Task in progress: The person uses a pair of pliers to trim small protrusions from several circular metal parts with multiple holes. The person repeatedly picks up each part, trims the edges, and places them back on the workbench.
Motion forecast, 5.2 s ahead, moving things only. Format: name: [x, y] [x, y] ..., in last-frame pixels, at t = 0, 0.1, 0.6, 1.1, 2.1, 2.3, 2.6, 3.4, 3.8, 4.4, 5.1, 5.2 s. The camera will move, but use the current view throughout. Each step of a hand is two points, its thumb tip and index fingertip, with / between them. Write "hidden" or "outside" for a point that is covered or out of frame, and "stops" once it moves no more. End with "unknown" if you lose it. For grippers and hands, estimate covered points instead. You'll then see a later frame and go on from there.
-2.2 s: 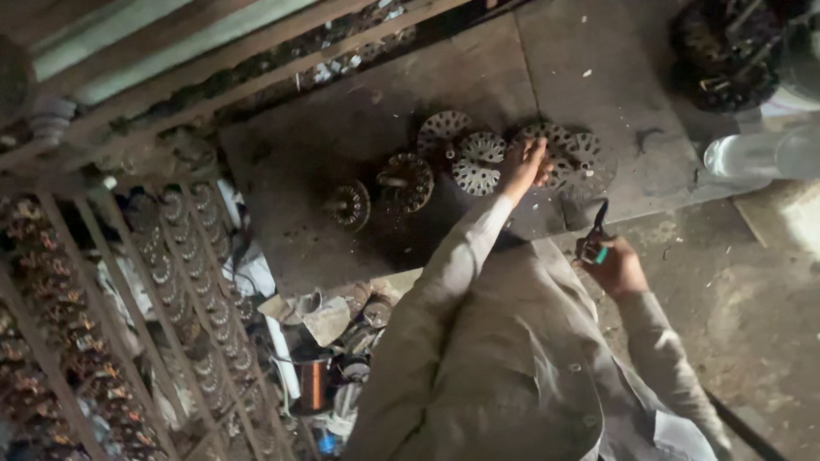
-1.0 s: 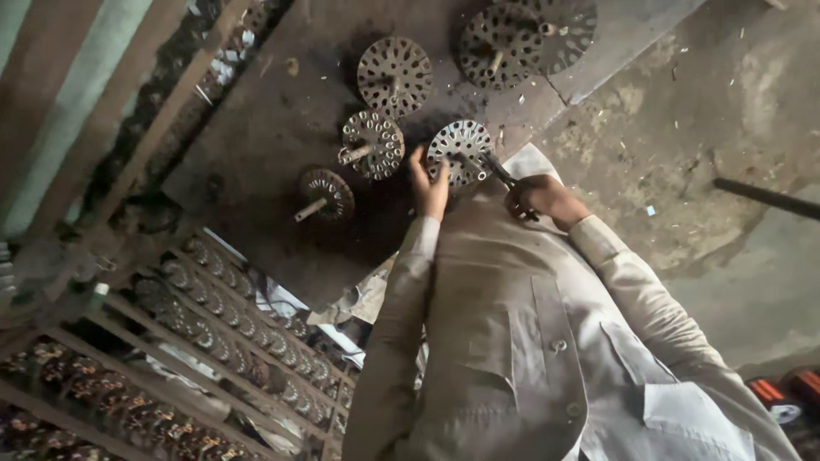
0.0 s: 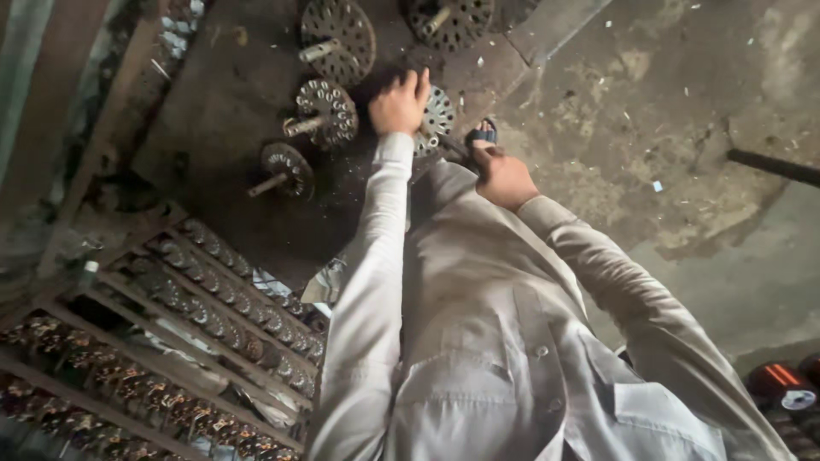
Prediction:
dark metal pliers: [469, 158] [464, 163] [471, 174] [427, 125] [452, 153] [446, 163] [444, 143] [436, 174] [428, 168] [420, 157] [385, 165] [387, 150]
slotted metal disc with shaft: [423, 118] [424, 127] [419, 125] [406, 120] [411, 126] [406, 127] [401, 122] [411, 127] [407, 128] [403, 119] [399, 108] [396, 127]
left hand: [426, 76]/[410, 87] [426, 80]/[411, 93] [409, 71]/[402, 86] [398, 81]/[393, 89] [413, 73]/[400, 87] [415, 81]/[402, 92] [410, 88]/[401, 106] [402, 82]/[398, 90] [390, 77]/[388, 86] [390, 73]/[389, 81] [387, 70]/[385, 74] [387, 71]/[383, 69]
right hand: [482, 179]/[475, 154] [481, 184]/[474, 164] [486, 189]/[483, 175] [440, 144]/[420, 153] [472, 175]/[466, 162] [457, 191]/[453, 188] [464, 188]/[456, 166] [438, 198]/[440, 191] [431, 188]/[422, 187] [420, 182]/[412, 181] [399, 198]/[396, 186] [396, 182]/[392, 169]

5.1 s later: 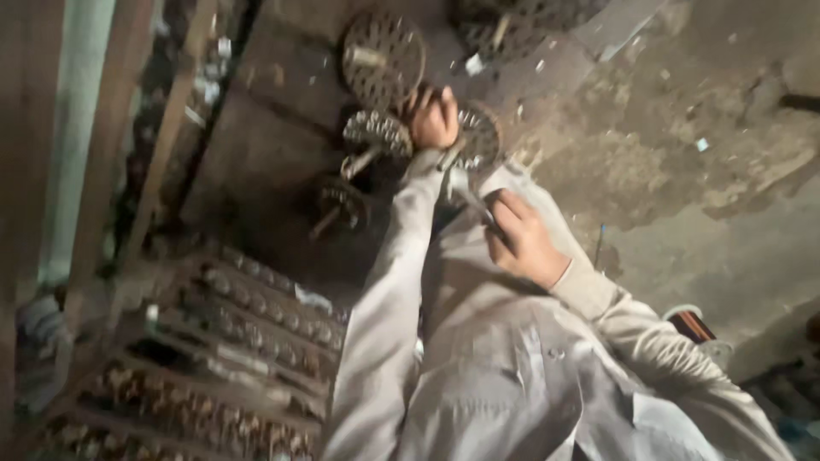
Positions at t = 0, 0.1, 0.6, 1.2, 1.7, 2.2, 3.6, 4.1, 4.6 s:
dark metal pliers: [479, 209] [478, 193] [491, 184] [492, 191] [500, 192] [508, 194] [498, 202] [481, 205] [496, 199]
slotted metal disc with shaft: [468, 137] [469, 157] [473, 153] [474, 169] [473, 145] stops
left hand: [452, 103]/[448, 106] [453, 105]/[447, 102] [452, 108]/[448, 115] [454, 119]/[452, 123] [444, 107]/[442, 112] [444, 108]/[444, 117] [444, 106]/[443, 114] [443, 103]/[441, 106] [442, 105]/[443, 117]
right hand: [498, 239]/[494, 228] [492, 223]/[486, 211] [500, 205]/[485, 201] [499, 224]/[488, 211] [516, 227]/[502, 225] [521, 225]/[508, 225] [513, 231]/[501, 227] [509, 241]/[499, 225] [505, 232]/[498, 227]

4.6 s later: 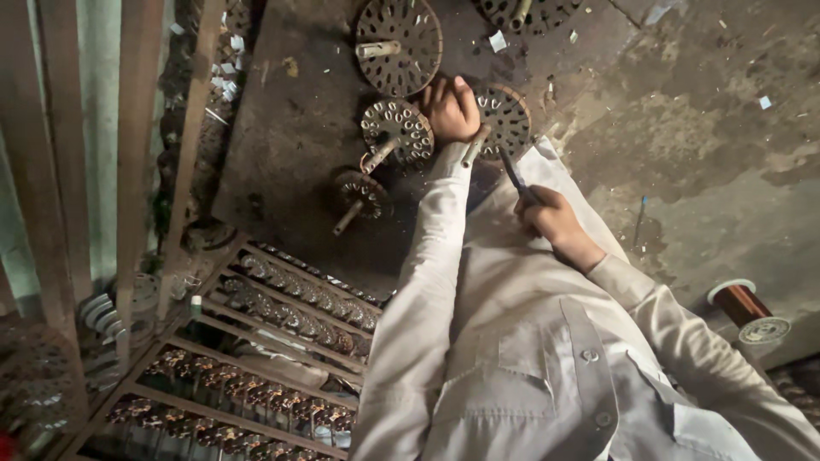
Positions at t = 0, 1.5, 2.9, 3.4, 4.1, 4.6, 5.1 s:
dark metal pliers: [519, 183] [528, 204] [527, 195] [534, 202] [607, 149] [510, 200] [518, 185]
slotted metal disc with shaft: [496, 123] [504, 128] [480, 134] [493, 143] [493, 139] [487, 137] [486, 119]
left hand: [461, 80]/[462, 93] [464, 80]/[462, 87] [453, 107]/[456, 118] [461, 105]/[462, 121] [455, 99]/[455, 115] [454, 98]/[454, 112] [445, 80]/[446, 98]
right hand: [528, 218]/[520, 213] [539, 228]/[537, 217] [537, 225]/[517, 208] [538, 219]/[538, 215] [602, 167]/[600, 151] [524, 224]/[515, 225] [515, 211]/[509, 197]

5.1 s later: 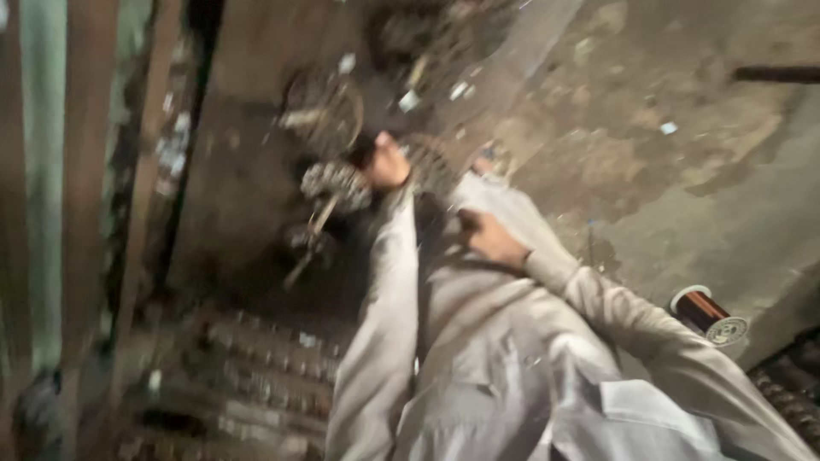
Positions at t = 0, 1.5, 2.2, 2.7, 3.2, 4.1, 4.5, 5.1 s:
dark metal pliers: [459, 215] [453, 170] [468, 189] [467, 214] [465, 206] [461, 196] [458, 214] [462, 191]
slotted metal disc with shaft: [422, 164] [359, 166] [394, 169] [418, 168] [430, 163] [434, 166] [438, 162] [445, 166]
left hand: [380, 137]/[385, 153] [321, 150]/[312, 144] [385, 171]/[374, 160] [411, 173]/[396, 157] [424, 174]/[411, 163] [430, 173]/[417, 162] [426, 172]/[417, 155] [439, 174]/[429, 150]
right hand: [461, 238]/[454, 227] [460, 188]/[457, 181] [475, 206]/[467, 200] [485, 224]/[473, 221] [487, 211]/[475, 210] [480, 205]/[470, 208] [472, 224]/[460, 228] [477, 201]/[473, 196]

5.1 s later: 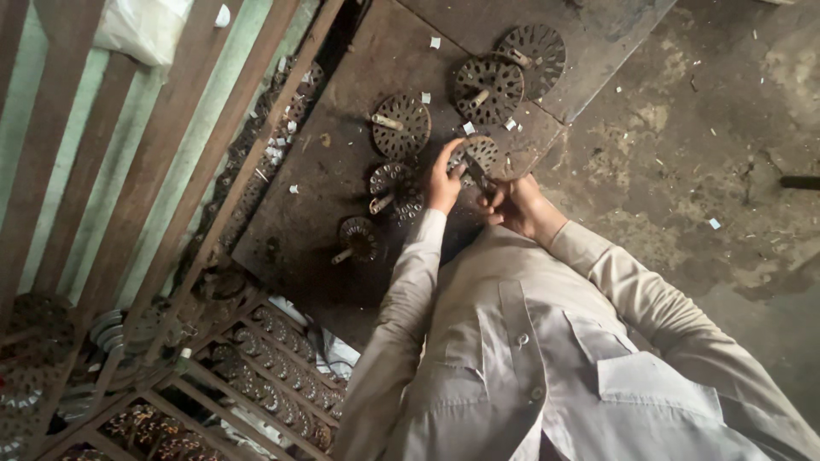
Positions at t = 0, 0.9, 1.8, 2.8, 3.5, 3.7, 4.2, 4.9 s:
dark metal pliers: [482, 179] [485, 184] [485, 195] [488, 200] [496, 196] [497, 194] [492, 190] [488, 184]
left hand: [464, 168]/[460, 141] [456, 167]/[470, 132] [467, 165]/[471, 133] [455, 169]/[461, 130] [461, 165]/[477, 131] [462, 162]/[477, 132] [465, 159]/[478, 131] [466, 163]/[485, 130]
right hand: [493, 191]/[490, 186] [494, 195]/[491, 195] [496, 209]/[481, 206] [510, 225]/[488, 200] [507, 212]/[488, 207] [507, 215]/[490, 207] [504, 214]/[487, 205] [503, 207]/[490, 201]

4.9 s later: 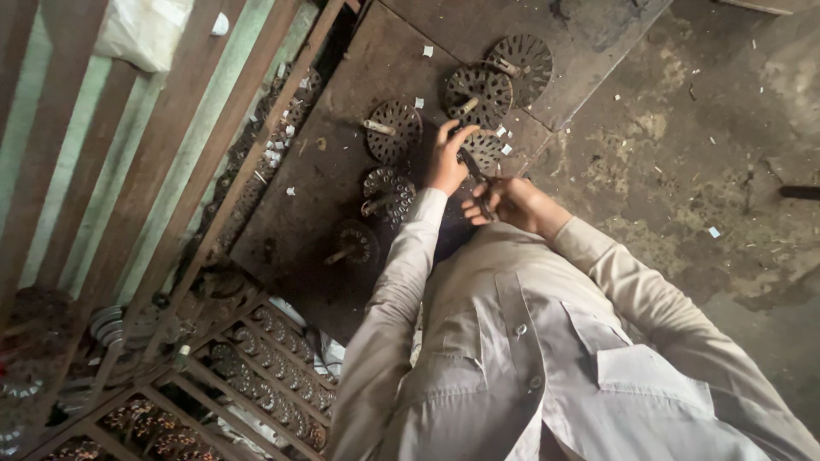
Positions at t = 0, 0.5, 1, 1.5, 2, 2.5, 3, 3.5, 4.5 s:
dark metal pliers: [479, 181] [486, 185] [488, 187] [486, 180] [484, 174] [478, 197] [479, 199] [477, 189] [476, 191]
left hand: [459, 160]/[477, 127] [460, 160]/[461, 128] [460, 156]/[470, 129] [460, 154]/[470, 128] [460, 155]/[464, 121] [454, 158]/[451, 126] [446, 170]/[456, 135] [442, 170]/[453, 136] [445, 172]/[459, 132]
right hand: [494, 203]/[481, 197] [500, 211]/[481, 204] [502, 210]/[483, 204] [495, 203]/[493, 191] [493, 196]/[481, 196] [496, 218]/[478, 212] [492, 208]/[475, 208] [488, 201]/[482, 199] [488, 215]/[471, 212]

